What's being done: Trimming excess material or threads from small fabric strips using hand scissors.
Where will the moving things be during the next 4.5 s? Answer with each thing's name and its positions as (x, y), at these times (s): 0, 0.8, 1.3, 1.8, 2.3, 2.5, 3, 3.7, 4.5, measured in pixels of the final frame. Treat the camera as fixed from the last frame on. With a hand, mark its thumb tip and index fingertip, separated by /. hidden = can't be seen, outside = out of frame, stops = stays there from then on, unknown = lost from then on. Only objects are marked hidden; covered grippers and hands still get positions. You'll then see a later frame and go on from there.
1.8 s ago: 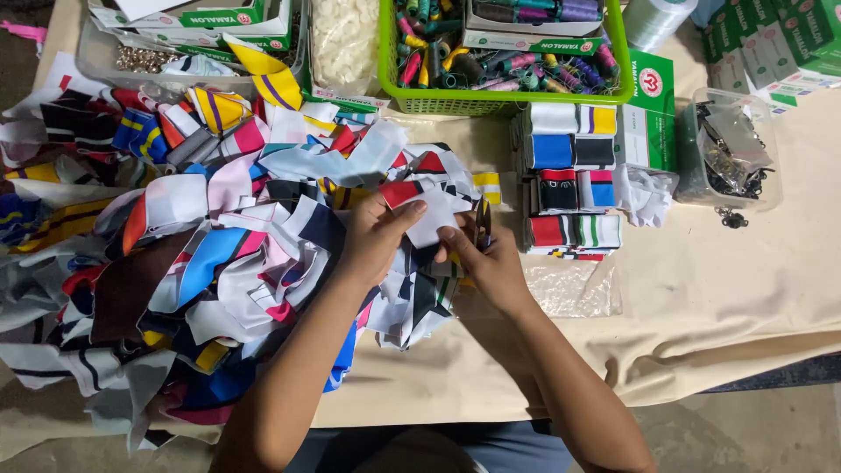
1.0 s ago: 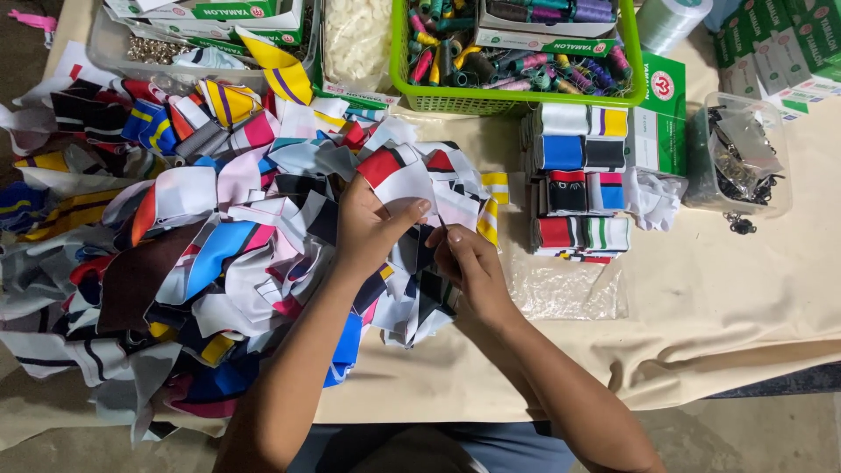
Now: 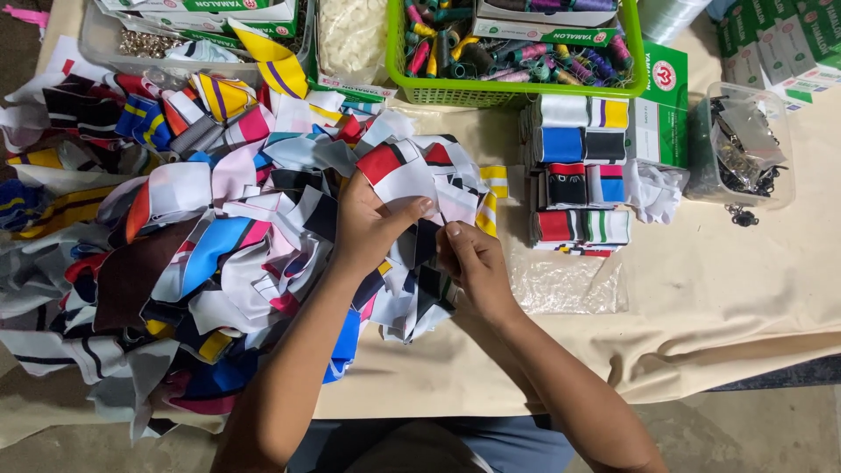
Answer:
red, white and black fabric strip: (398, 175) (398, 174) (407, 179) (407, 181) (406, 180) (410, 182) (410, 184) (414, 187) (415, 189)
left hand: (432, 197)/(403, 151) (430, 202)/(401, 153) (442, 205)/(413, 158) (444, 209)/(414, 160) (443, 210)/(412, 160) (441, 212)/(412, 163) (442, 212)/(414, 164) (444, 221)/(418, 167) (447, 226)/(422, 170)
right hand: (453, 221)/(434, 251) (451, 225)/(432, 233) (457, 222)/(438, 238) (456, 220)/(441, 246) (455, 219)/(444, 249) (458, 218)/(441, 246) (457, 220)/(442, 250) (459, 221)/(446, 250) (459, 222)/(448, 254)

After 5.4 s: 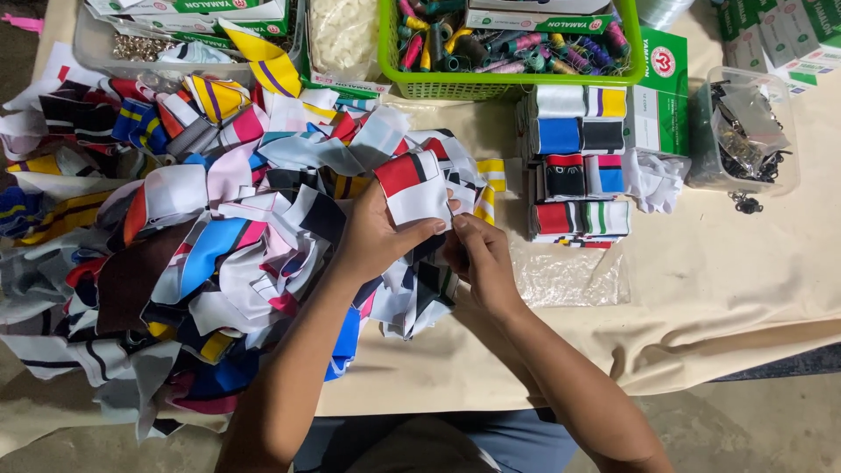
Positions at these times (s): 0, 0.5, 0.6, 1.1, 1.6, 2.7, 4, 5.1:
red, white and black fabric strip: (414, 189) (416, 188) (414, 188) (414, 185) (413, 182) (444, 203) (411, 188) (420, 194)
small dark thread snips: (452, 222) (454, 219) (453, 219) (500, 204) (472, 208) (502, 194) (454, 208) (455, 207)
left hand: (456, 231)/(429, 172) (454, 226)/(429, 167) (458, 228)/(434, 169) (438, 226)/(419, 169) (435, 196)/(426, 165) (419, 176)/(462, 199) (445, 200)/(434, 172) (450, 210)/(442, 175)
right hand: (457, 216)/(446, 248) (458, 214)/(447, 245) (457, 216)/(444, 246) (472, 194)/(462, 195) (434, 213)/(435, 215) (462, 198)/(463, 200) (464, 201)/(441, 227) (464, 200)/(443, 232)

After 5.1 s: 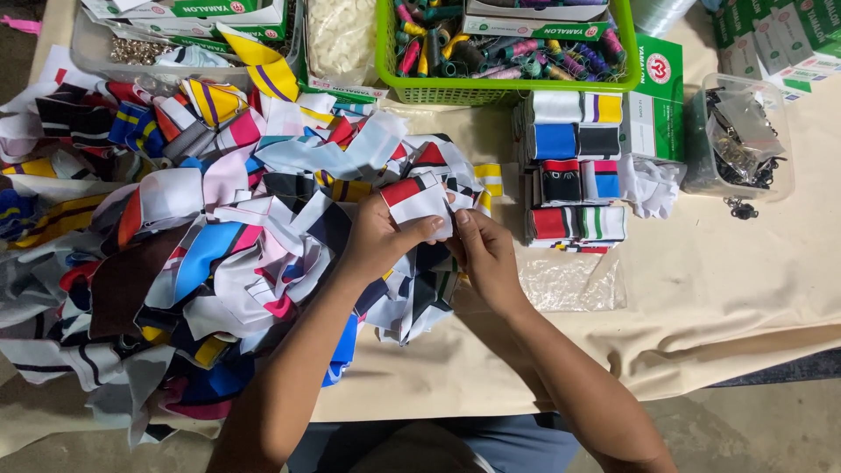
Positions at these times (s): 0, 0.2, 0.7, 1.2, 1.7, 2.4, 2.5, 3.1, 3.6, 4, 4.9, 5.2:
small dark thread snips: (453, 217) (453, 217) (454, 218) (455, 218) (457, 216) (457, 214) (457, 214) (459, 215) (464, 217) (518, 215) (487, 218) (488, 217)
left hand: (448, 220)/(440, 185) (451, 220)/(441, 184) (457, 226)/(450, 193) (455, 227)/(449, 195) (452, 227)/(449, 199) (448, 230)/(443, 203) (450, 232)/(443, 204) (464, 234)/(455, 202) (458, 230)/(456, 200) (462, 247)/(461, 197) (443, 215)/(438, 187) (444, 215)/(437, 192)
right hand: (461, 209)/(441, 241) (462, 210)/(440, 240) (465, 211)/(444, 238) (468, 211)/(447, 239) (467, 209)/(456, 242) (466, 208)/(455, 243) (468, 209)/(454, 244) (470, 208)/(457, 241) (477, 201)/(455, 235) (504, 195)/(482, 200) (456, 222)/(457, 228) (457, 219)/(457, 226)

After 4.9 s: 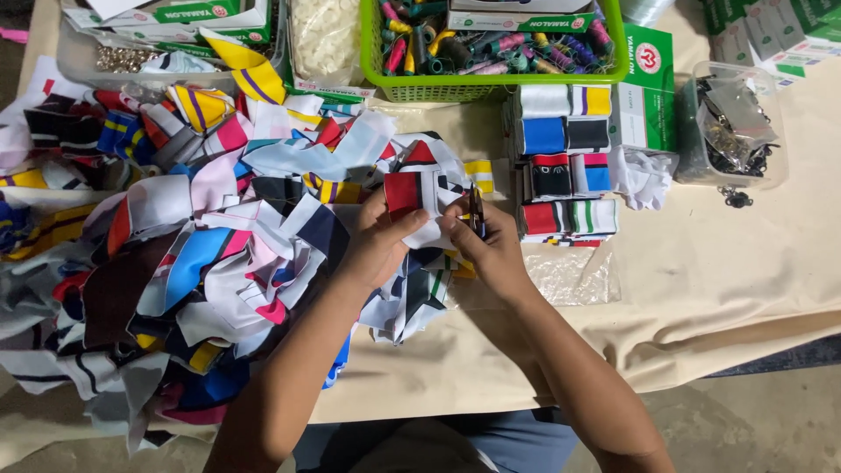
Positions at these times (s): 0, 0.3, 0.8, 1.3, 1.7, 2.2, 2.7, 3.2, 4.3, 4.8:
red, white and black fabric strip: (418, 202) (411, 200) (386, 179) (403, 189) (404, 192) (405, 193) (405, 194) (409, 196) (414, 197) (416, 199)
small dark thread snips: (476, 212) (476, 210) (457, 216) (446, 215) (445, 211) (446, 210) (441, 208) (445, 208) stops
left hand: (431, 210)/(426, 182) (433, 210)/(426, 187) (419, 196)/(393, 163) (436, 215)/(411, 175) (446, 219)/(421, 176) (441, 218)/(415, 176) (441, 217)/(415, 174) (445, 221)/(421, 180) (447, 227)/(425, 182) (448, 232)/(427, 184)
right hand: (445, 217)/(445, 222) (445, 213)/(446, 220) (468, 209)/(442, 224) (455, 212)/(436, 240) (454, 207)/(439, 243) (457, 204)/(445, 243) (451, 203)/(437, 239) (457, 203)/(443, 239) stops

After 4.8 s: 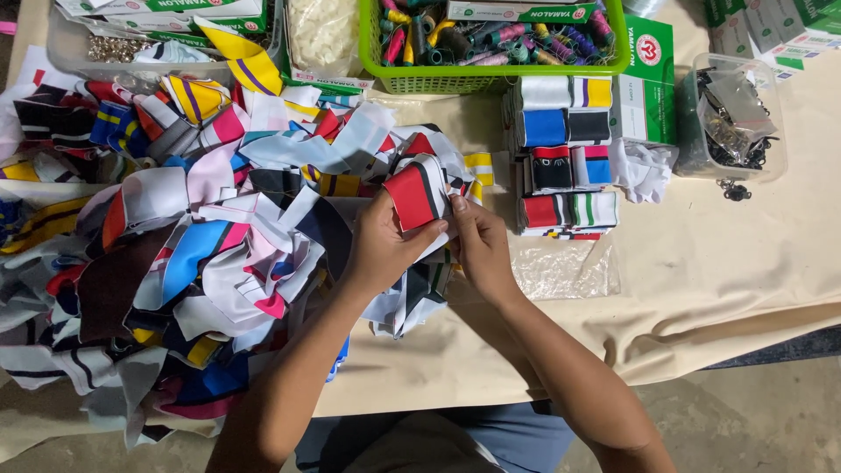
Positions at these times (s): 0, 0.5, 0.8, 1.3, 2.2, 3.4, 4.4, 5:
red, white and black fabric strip: (418, 194) (422, 197) (423, 199) (425, 203) (430, 206) (434, 209) (415, 200) (431, 214)
small dark thread snips: (452, 201) (457, 201) (458, 202) (460, 201) (463, 201) (465, 200) (460, 211) (477, 195)
left hand: (451, 227)/(429, 179) (454, 230)/(434, 180) (454, 229)/(435, 181) (452, 234)/(438, 188) (454, 236)/(439, 190) (455, 242)/(445, 197) (442, 229)/(424, 184) (451, 259)/(440, 206)
right hand: (461, 196)/(444, 235) (468, 198)/(447, 236) (468, 200)/(450, 237) (470, 197)/(450, 234) (472, 195)/(455, 234) (476, 192)/(458, 229) (481, 189)/(459, 228) (448, 193)/(454, 207)

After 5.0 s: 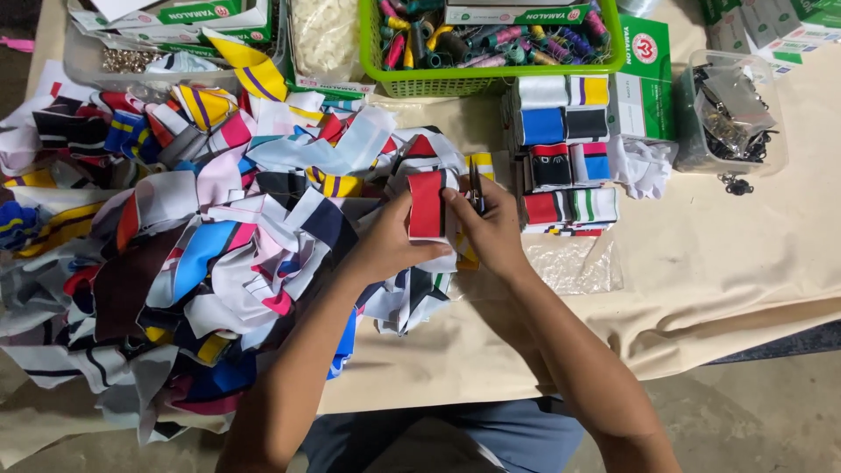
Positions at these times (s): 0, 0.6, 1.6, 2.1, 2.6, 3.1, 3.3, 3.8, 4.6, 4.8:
red, white and black fabric strip: (431, 209) (449, 215) (432, 203) (441, 208) (441, 205) (436, 205) (428, 196) (427, 216) (411, 193) (415, 199)
small dark thread snips: (476, 189) (509, 184) (484, 189) (491, 186) (496, 186) (481, 192) (488, 186) (484, 187) (446, 198) (449, 200)
left hand: (451, 253)/(440, 201) (411, 173)/(441, 209) (435, 197)/(422, 203) (437, 204)/(404, 231) (439, 202)/(437, 205) (451, 186)/(447, 213) (436, 190)/(434, 184) (427, 188)/(426, 190) (430, 201)/(419, 178) (443, 205)/(429, 179)
right hand: (447, 188)/(453, 202) (475, 193)/(478, 192) (452, 197)/(454, 196) (459, 188)/(460, 192) (462, 186)/(462, 189) (448, 197)/(449, 203) (454, 190)/(456, 196) (453, 183)/(448, 189) (455, 192)/(444, 230) (453, 193)/(440, 232)

